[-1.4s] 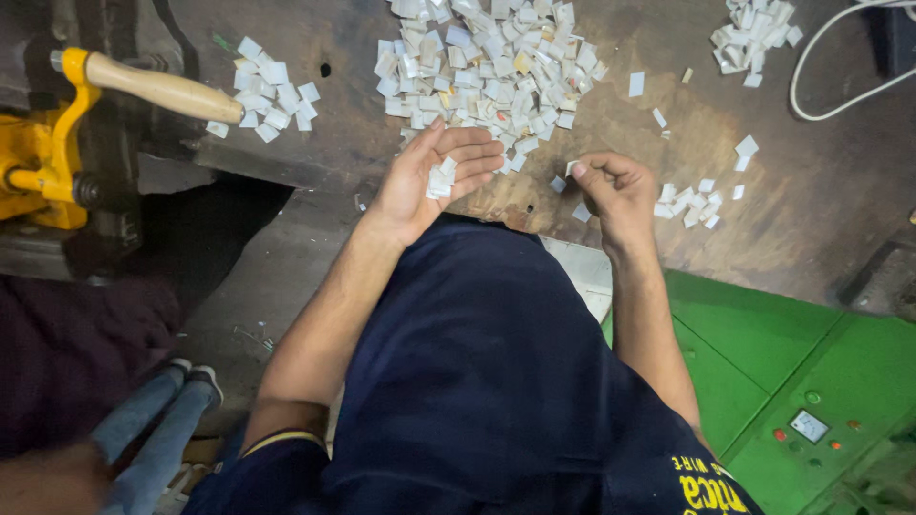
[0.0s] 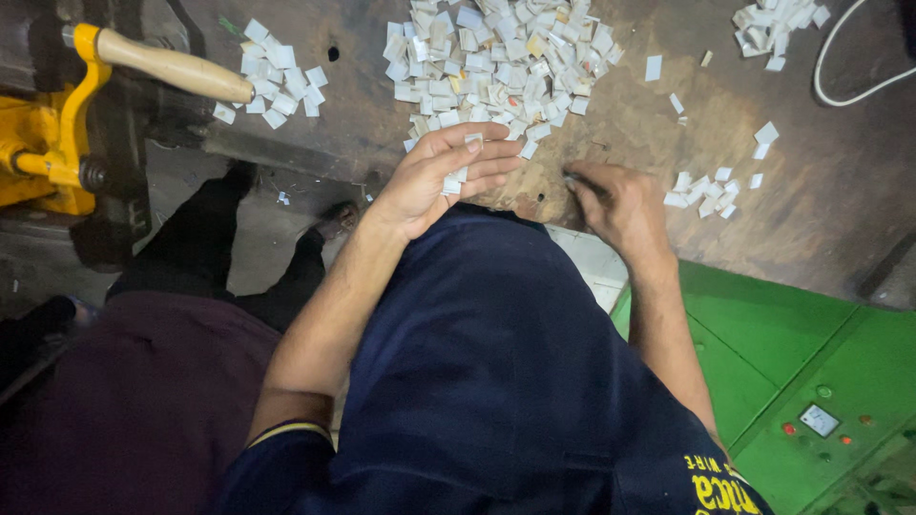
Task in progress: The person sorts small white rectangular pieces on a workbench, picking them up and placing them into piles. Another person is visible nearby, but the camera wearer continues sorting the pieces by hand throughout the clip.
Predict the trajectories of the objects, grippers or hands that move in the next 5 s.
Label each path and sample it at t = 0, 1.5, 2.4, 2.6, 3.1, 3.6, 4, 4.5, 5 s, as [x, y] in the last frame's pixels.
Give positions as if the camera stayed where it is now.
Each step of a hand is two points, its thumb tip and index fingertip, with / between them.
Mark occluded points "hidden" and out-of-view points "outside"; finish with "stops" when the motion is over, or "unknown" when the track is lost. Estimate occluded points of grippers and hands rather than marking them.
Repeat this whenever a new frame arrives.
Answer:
small handful of white rectangular pieces: [455, 177] [438, 159] [427, 150] [423, 152] [324, 149] hidden hidden hidden hidden
small white rectangular piece: [570, 180] hidden outside outside hidden hidden hidden hidden hidden
left hand: [477, 142]/[505, 130] [451, 122]/[474, 138] [440, 113]/[465, 126] [435, 118]/[460, 133] [300, 105]/[330, 108] [235, 53]/[232, 33] outside outside outside
right hand: [573, 187]/[571, 168] outside outside outside [371, 35]/[376, 32] [499, 98]/[494, 98] [512, 115]/[504, 112] [569, 114]/[562, 110] [600, 122]/[595, 117]

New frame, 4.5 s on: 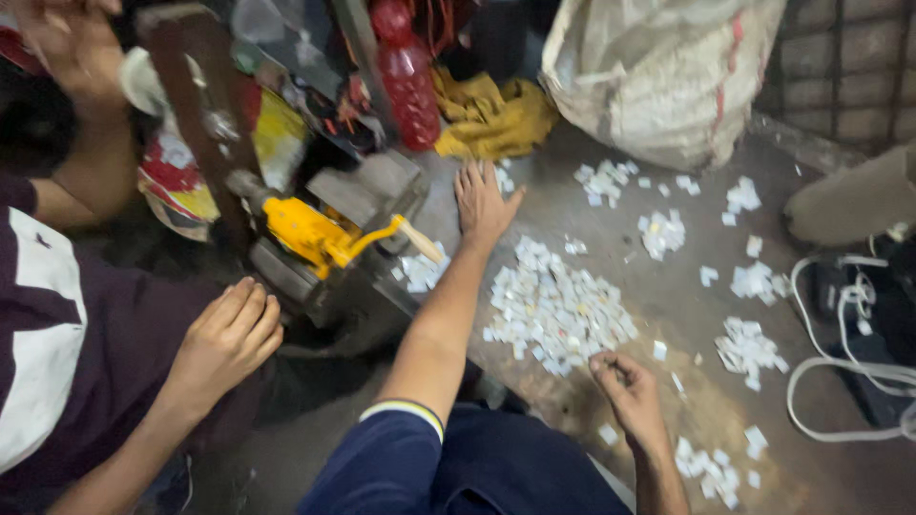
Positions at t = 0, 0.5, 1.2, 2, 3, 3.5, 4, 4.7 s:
bunch of white rectangular pieces: [498, 177] [497, 165] [501, 178] [507, 196] [326, 308] hidden hidden [318, 362]
left hand: [527, 186]/[485, 149] [525, 161]/[514, 143] [527, 161]/[518, 158] [510, 167]/[513, 169] [321, 283]/[310, 284] [292, 306]/[288, 310] [285, 316]/[275, 306] [319, 341]/[291, 329]
right hand: [594, 370]/[591, 368] [618, 389]/[615, 386] [620, 298]/[613, 306] [527, 192]/[511, 188] [327, 263]/[301, 279] [314, 277]/[294, 294] [284, 298]/[256, 319] [304, 321]/[285, 333]

